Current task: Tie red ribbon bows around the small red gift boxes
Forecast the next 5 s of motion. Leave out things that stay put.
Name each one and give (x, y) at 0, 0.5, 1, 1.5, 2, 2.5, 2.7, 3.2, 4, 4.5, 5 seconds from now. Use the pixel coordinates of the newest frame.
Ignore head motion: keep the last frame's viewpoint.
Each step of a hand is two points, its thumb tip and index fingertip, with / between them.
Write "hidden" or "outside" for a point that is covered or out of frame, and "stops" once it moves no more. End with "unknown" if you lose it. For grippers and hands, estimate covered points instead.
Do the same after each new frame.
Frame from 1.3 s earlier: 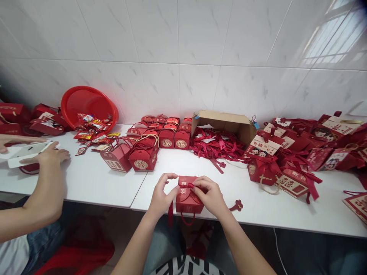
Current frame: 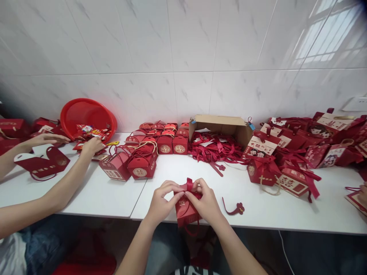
red satin ribbon: (188, 186) (184, 186) (186, 187) (187, 188) (186, 194) (185, 199) (184, 199) (185, 200) (186, 200) (185, 196) (184, 193)
right hand: (188, 192)/(191, 190) (187, 192)/(183, 189) (189, 193)/(187, 195) (189, 192)/(184, 193) (192, 197)/(187, 191) (187, 192)/(183, 186) (186, 191)/(181, 191) (189, 199)/(178, 202) (192, 197)/(179, 204) (192, 192)/(182, 192) (191, 188)/(187, 187)

